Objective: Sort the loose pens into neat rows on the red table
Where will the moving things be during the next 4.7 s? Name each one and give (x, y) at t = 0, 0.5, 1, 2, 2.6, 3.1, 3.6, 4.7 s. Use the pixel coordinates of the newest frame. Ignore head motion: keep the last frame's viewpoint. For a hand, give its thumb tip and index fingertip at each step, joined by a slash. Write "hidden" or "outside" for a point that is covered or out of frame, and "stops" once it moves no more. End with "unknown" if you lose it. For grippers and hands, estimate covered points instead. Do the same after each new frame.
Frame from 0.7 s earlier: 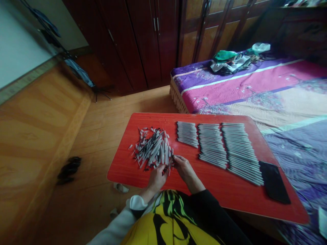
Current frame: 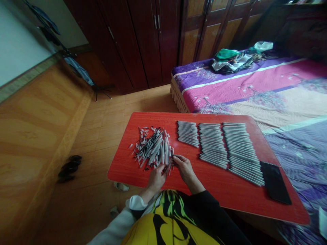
left hand: (167, 170)/(169, 167) (168, 171)/(170, 168) (167, 171)/(169, 169) (167, 171)/(169, 169) (167, 170)/(169, 169) (166, 169)/(169, 167) (164, 170)/(167, 168) (161, 176)/(163, 174)
right hand: (173, 157)/(173, 156) (173, 157)/(173, 159) (174, 159)/(173, 160) (176, 159)/(174, 159) (177, 161)/(175, 160) (177, 161)/(173, 162) (176, 162)/(178, 168) (170, 165)/(173, 171)

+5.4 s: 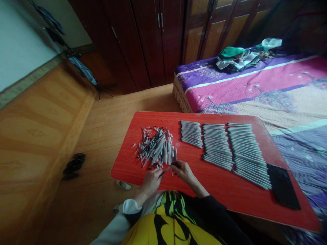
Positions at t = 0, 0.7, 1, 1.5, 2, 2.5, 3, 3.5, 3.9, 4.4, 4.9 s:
grey pen: (166, 171) (166, 172) (165, 172) (159, 170) (156, 166) (168, 158) (170, 158) (171, 159) (172, 160) (173, 165) (173, 167)
left hand: (162, 176)/(165, 174) (163, 176)/(166, 176) (162, 176)/(165, 174) (158, 175)/(159, 173) (159, 167)/(159, 165) (165, 154)/(164, 155) (168, 156)/(167, 155) (167, 156)/(166, 157) (169, 158)/(167, 157) (171, 161)/(169, 160) (171, 162)/(170, 162)
right hand: (172, 166)/(170, 167) (172, 164)/(171, 167) (173, 160)/(172, 163) (174, 157)/(172, 152) (175, 155)/(174, 156) (181, 159)/(179, 161) (179, 161)/(178, 161) (182, 162)/(182, 161) (182, 163)/(181, 162) (178, 169)/(177, 169) (178, 172)/(177, 172)

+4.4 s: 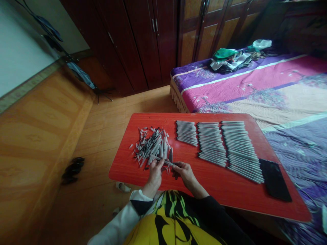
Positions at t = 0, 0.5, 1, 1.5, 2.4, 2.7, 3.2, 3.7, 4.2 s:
grey pen: (167, 162) (167, 164) (167, 163) (186, 142) stops
left hand: (165, 158)/(164, 158) (165, 160)/(165, 160) (170, 163)/(168, 163) (160, 170)/(159, 169) (159, 164)/(158, 162) (164, 160)/(162, 157) (162, 163)/(161, 159) (161, 162)/(160, 162) (163, 166)/(162, 164)
right hand: (172, 166)/(172, 167) (172, 168)/(172, 169) (176, 166)/(176, 167) (194, 147)/(193, 149) (170, 160)/(171, 161) (171, 162)/(173, 162) (171, 161)/(175, 161) (170, 161)/(172, 160) (173, 163)/(174, 164)

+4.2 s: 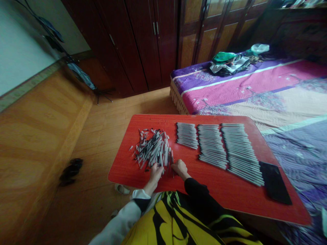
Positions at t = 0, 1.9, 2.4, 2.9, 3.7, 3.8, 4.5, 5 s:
grey pen: (160, 161) (159, 162) (162, 167) (152, 170) (138, 177) (138, 177) (142, 172) (161, 167)
thin pen refill: (172, 169) (168, 161) (166, 163) hidden hidden hidden hidden hidden
left hand: (163, 168)/(163, 166) (160, 159)/(160, 160) (165, 163)/(167, 166) (157, 171)/(157, 171) (141, 175)/(142, 176) (141, 175)/(142, 176) (145, 171)/(145, 173) (165, 166)/(166, 166)
right hand: (173, 166)/(174, 166) (171, 163)/(169, 162) (167, 165)/(165, 165) (162, 166)/(160, 167) (148, 171)/(147, 173) (147, 172)/(146, 173) (163, 164)/(163, 164) (179, 165)/(179, 161)

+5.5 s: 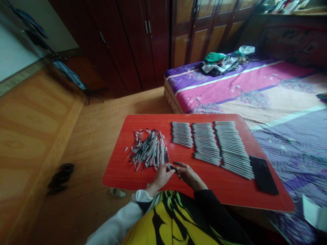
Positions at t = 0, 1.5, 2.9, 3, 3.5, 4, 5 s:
right hand: (177, 169)/(174, 163) (177, 165)/(175, 163) (179, 168)/(176, 169) stops

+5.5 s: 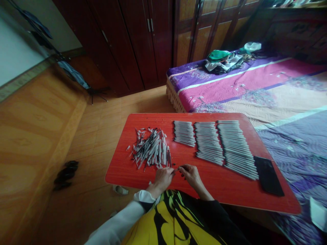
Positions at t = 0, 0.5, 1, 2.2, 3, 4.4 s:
grey pen: (174, 170) (173, 170) (172, 171) (161, 173) (162, 161) (169, 163)
left hand: (175, 173)/(175, 174) (174, 173)/(174, 173) (173, 173)/(172, 174) (162, 176)/(162, 178) (154, 155)/(154, 156) (160, 156)/(162, 158)
right hand: (180, 166)/(179, 170) (178, 166)/(178, 170) (177, 166)/(177, 171) (169, 149)/(168, 148) (175, 164)/(176, 167) (176, 167)/(178, 169)

